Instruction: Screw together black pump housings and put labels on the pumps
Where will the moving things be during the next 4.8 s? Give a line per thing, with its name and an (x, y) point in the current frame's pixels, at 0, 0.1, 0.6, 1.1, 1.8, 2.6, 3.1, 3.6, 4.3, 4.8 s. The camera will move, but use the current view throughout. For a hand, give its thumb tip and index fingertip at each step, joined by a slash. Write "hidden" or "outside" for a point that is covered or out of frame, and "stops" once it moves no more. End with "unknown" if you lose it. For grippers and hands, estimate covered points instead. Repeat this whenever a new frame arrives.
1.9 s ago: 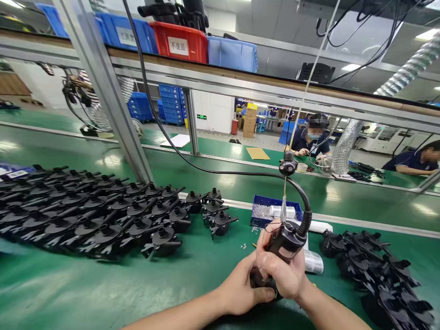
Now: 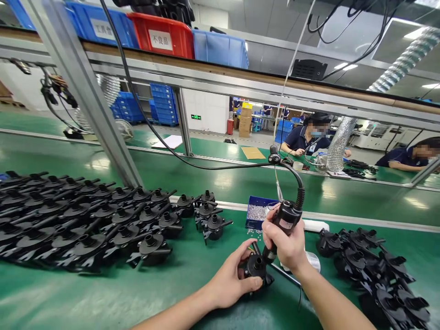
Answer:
black electric screwdriver: (280, 229) (282, 231) (287, 236) (293, 240) (281, 246) (290, 252) (288, 238) (267, 231) (277, 234) (293, 243)
black pump housing: (255, 270) (255, 270) (257, 274) (258, 275) (255, 267) (262, 278) (265, 291) (260, 284) (263, 284) (264, 287)
left hand: (209, 279)/(201, 238) (209, 280)/(201, 238) (212, 279)/(203, 238) (211, 281)/(204, 240) (207, 271)/(202, 238) (208, 275)/(202, 240) (221, 310)/(207, 253) (220, 307)/(211, 254) (222, 310)/(215, 258) (221, 308)/(216, 258)
right hand: (208, 219)/(213, 218) (210, 220)/(214, 219) (213, 220)/(216, 219) (214, 221)/(218, 220) (208, 256)/(211, 248) (205, 234)/(210, 231) (216, 218)/(218, 220) (202, 222)/(207, 225) (209, 223)/(215, 224) (218, 231)/(220, 232)

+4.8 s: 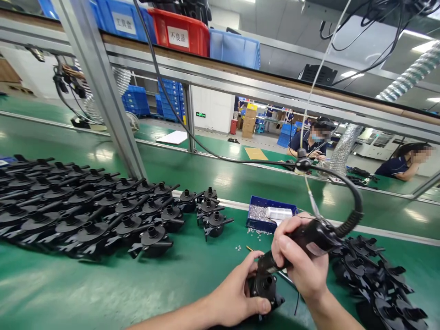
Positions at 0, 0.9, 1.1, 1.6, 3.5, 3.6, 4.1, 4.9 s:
black electric screwdriver: (299, 246) (279, 255) (298, 256) (281, 227) (285, 230) stops
black pump housing: (264, 291) (263, 291) (263, 294) (259, 279) (378, 269) (375, 265) (368, 264) (324, 245)
black pump housing: (214, 224) (214, 224) (214, 224) (214, 224) (214, 224) (214, 224) (208, 240) (214, 255)
left hand: (220, 308)/(216, 258) (220, 307)/(216, 265) outside/(205, 243) (209, 274)/(190, 239) (194, 257)/(191, 236) (191, 254)/(192, 236) (165, 221)/(165, 212) (157, 236)/(159, 233)
right hand: (223, 230)/(225, 232) (203, 240)/(206, 241) (228, 234)/(230, 229) (207, 210)/(212, 207) (283, 222)/(284, 229) (282, 220)/(284, 228) (279, 225)/(282, 231) (242, 212)/(241, 214)

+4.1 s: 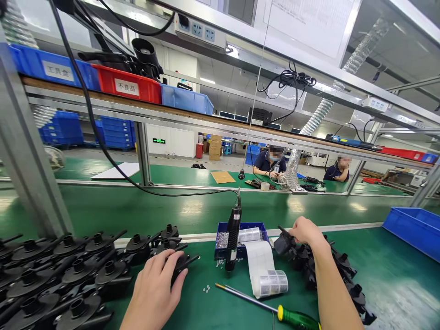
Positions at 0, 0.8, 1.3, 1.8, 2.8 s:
black electric screwdriver: (233, 238) (233, 238) (233, 238) (218, 225) (205, 246)
black pump housing: (286, 243) (269, 239) stops
black pump housing: (175, 267) (180, 280) (217, 303) stops
left hand: (127, 262)/(127, 250) (116, 284)/(118, 279) (150, 278)/(154, 286) (147, 285)/(152, 287) (154, 296)/(149, 312)
right hand: (239, 230)/(241, 235) (206, 227)/(206, 230) (191, 219)/(192, 213) (171, 219)/(179, 207) (168, 244)/(175, 236)

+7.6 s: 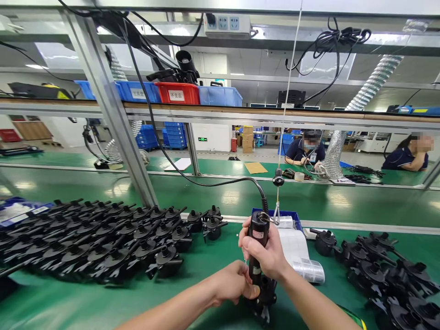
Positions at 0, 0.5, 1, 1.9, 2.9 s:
black electric screwdriver: (257, 246) (264, 237) (243, 246) (256, 240) (252, 246)
black pump housing: (263, 296) (252, 285) stops
left hand: (209, 293)/(193, 281) (183, 253)/(191, 254) (185, 254)/(189, 257) (198, 277)/(195, 279) (207, 292)/(194, 290)
right hand: (186, 236)/(186, 227) (203, 231)/(209, 223) (183, 245)/(188, 237) (197, 235)/(204, 227) (188, 242)/(192, 232)

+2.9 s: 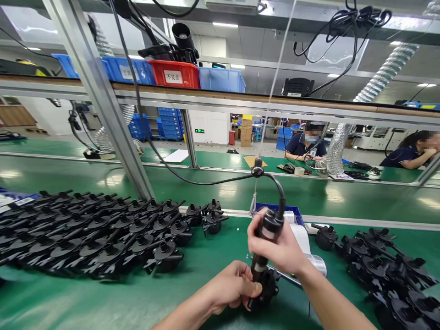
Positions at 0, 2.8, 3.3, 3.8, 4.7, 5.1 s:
black electric screwdriver: (265, 246) hidden hidden (237, 230) (250, 242) (259, 239)
black pump housing: (265, 287) hidden hidden (227, 274) (247, 293) (248, 294)

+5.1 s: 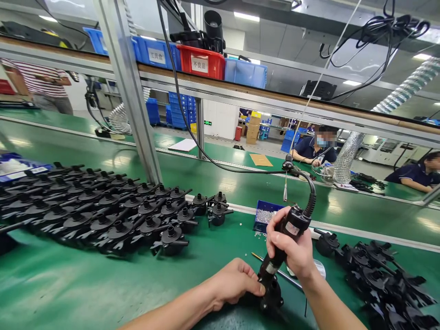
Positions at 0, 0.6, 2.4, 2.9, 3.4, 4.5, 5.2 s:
black electric screwdriver: (283, 243) (278, 245) hidden hidden (260, 239) (264, 234) (264, 238)
black pump housing: (269, 295) (269, 295) hidden hidden (244, 271) (254, 282) (255, 279)
right hand: (217, 229)/(222, 220) (209, 235)/(214, 226) unknown

